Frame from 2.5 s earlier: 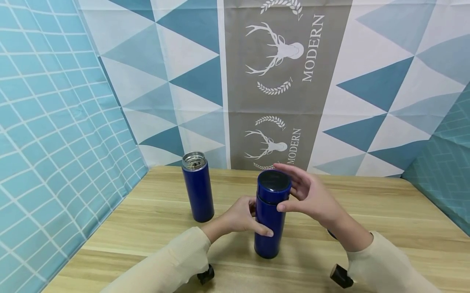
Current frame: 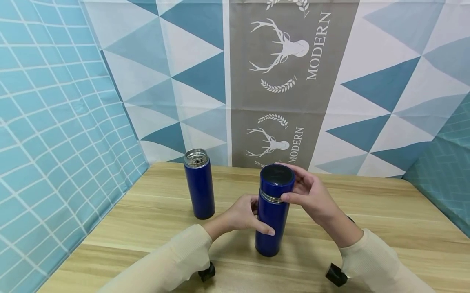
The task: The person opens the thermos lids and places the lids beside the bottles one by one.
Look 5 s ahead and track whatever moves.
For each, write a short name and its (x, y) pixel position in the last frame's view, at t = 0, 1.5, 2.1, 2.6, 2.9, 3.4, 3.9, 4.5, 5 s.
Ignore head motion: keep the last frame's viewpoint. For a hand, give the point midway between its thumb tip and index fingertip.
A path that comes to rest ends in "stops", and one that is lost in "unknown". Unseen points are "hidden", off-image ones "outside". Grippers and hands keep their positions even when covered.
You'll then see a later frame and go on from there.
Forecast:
blue thermos bottle: (271, 225) (272, 219) (272, 219) (272, 218) (272, 218) (265, 203) (263, 185) (257, 177) (251, 174)
blue thermos lid: (277, 180) (312, 169) (315, 172) (310, 175) (311, 177) (308, 187) (308, 203) (312, 211) (314, 208)
left hand: (271, 221) (271, 219) (272, 219) (272, 218) (273, 216) (266, 202) (263, 184) (256, 174) (251, 171)
right hand: (276, 182) (311, 167) (315, 168) (309, 172) (308, 172) (305, 183) (301, 200) (304, 211) (304, 208)

